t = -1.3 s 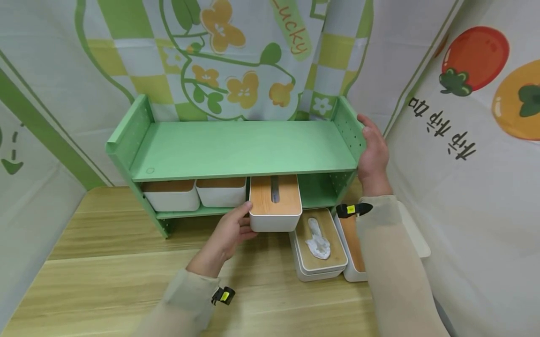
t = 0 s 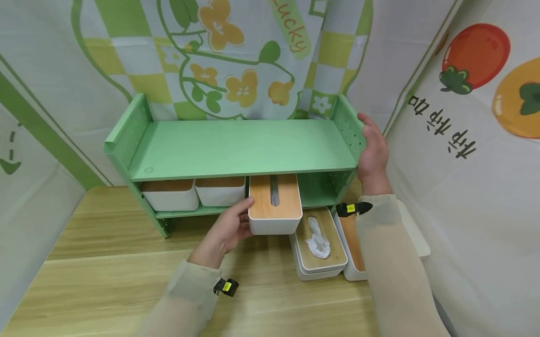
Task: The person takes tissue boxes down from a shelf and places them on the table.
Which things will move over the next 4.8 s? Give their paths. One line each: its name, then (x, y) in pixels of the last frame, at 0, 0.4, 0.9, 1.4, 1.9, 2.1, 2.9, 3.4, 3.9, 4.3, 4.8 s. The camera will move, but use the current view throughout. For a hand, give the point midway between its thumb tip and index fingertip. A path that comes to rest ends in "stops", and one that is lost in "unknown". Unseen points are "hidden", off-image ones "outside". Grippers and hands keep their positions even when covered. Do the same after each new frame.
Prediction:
white tissue box with wooden lid and gray pack inside: (275, 200) (275, 202) (276, 202) (275, 206) (276, 219) (272, 226) (220, 253) (200, 262) (193, 263) (191, 263) (188, 263)
left hand: (248, 200) (249, 199) (250, 202) (250, 207) (249, 222) (245, 229) (195, 256) (176, 267) (168, 268) stops

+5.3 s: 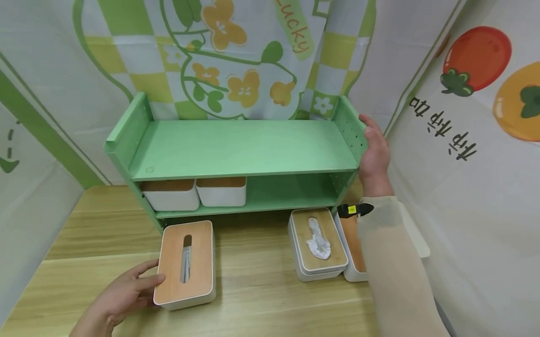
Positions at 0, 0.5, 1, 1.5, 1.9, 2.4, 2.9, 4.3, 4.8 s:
white tissue box with wooden lid and gray pack inside: (186, 264) (188, 264) (200, 261) (216, 258) (225, 256) (237, 255) (249, 254) (271, 249) (275, 248)
left hand: (160, 267) (162, 262) (174, 258) (191, 254) (200, 252) (212, 250) (224, 249) (246, 244) (249, 243)

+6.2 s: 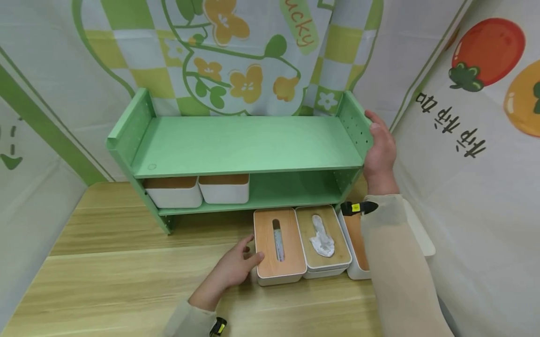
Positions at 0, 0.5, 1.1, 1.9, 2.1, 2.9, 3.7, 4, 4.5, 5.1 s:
white tissue box with wooden lid and yellow pack inside: (224, 187) (224, 187) (224, 187) (224, 188) (224, 188) (225, 189) (227, 192) (228, 193) (230, 196) (231, 198)
left hand: (252, 241) (247, 232) (229, 205) (236, 192) (237, 191) (242, 188) (248, 193) (249, 193) (252, 197) (253, 198)

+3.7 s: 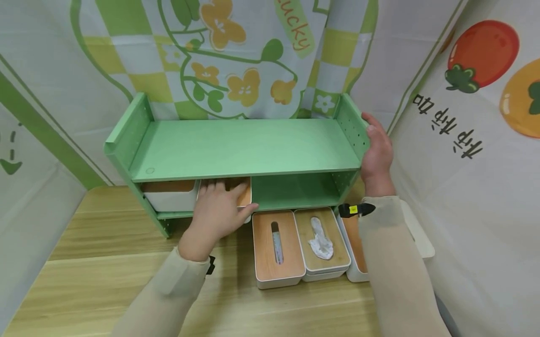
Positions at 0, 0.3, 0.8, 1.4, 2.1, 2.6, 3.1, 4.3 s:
left hand: (246, 195) (247, 196) (250, 199) (251, 201) (251, 203) (218, 197) (192, 209) (202, 205)

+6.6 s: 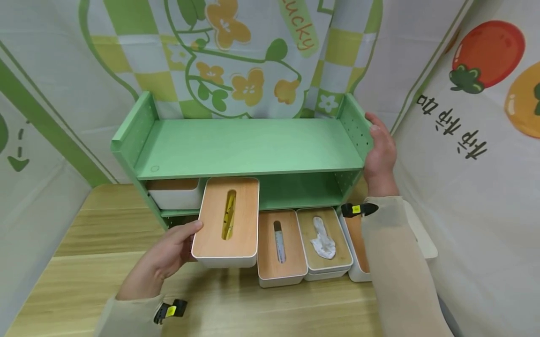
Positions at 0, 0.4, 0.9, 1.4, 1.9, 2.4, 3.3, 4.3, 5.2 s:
white tissue box with wooden lid and yellow pack inside: (229, 220) (221, 228) (209, 242) (200, 255) (194, 264) (190, 267) (182, 268) (186, 266) (212, 255)
left hand: (204, 224) (198, 232) (183, 250) (176, 260) (167, 269) (164, 272) (161, 275) (161, 265) (188, 253)

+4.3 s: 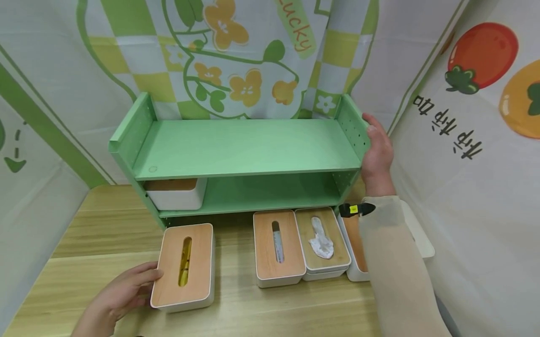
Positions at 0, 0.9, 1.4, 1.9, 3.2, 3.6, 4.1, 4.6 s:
white tissue box with wooden lid and yellow pack inside: (184, 267) (211, 255) (217, 254) (222, 253) (230, 251) stops
left hand: (159, 265) (187, 253) (193, 252) (197, 251) (206, 250) (206, 250) (206, 250) (197, 236)

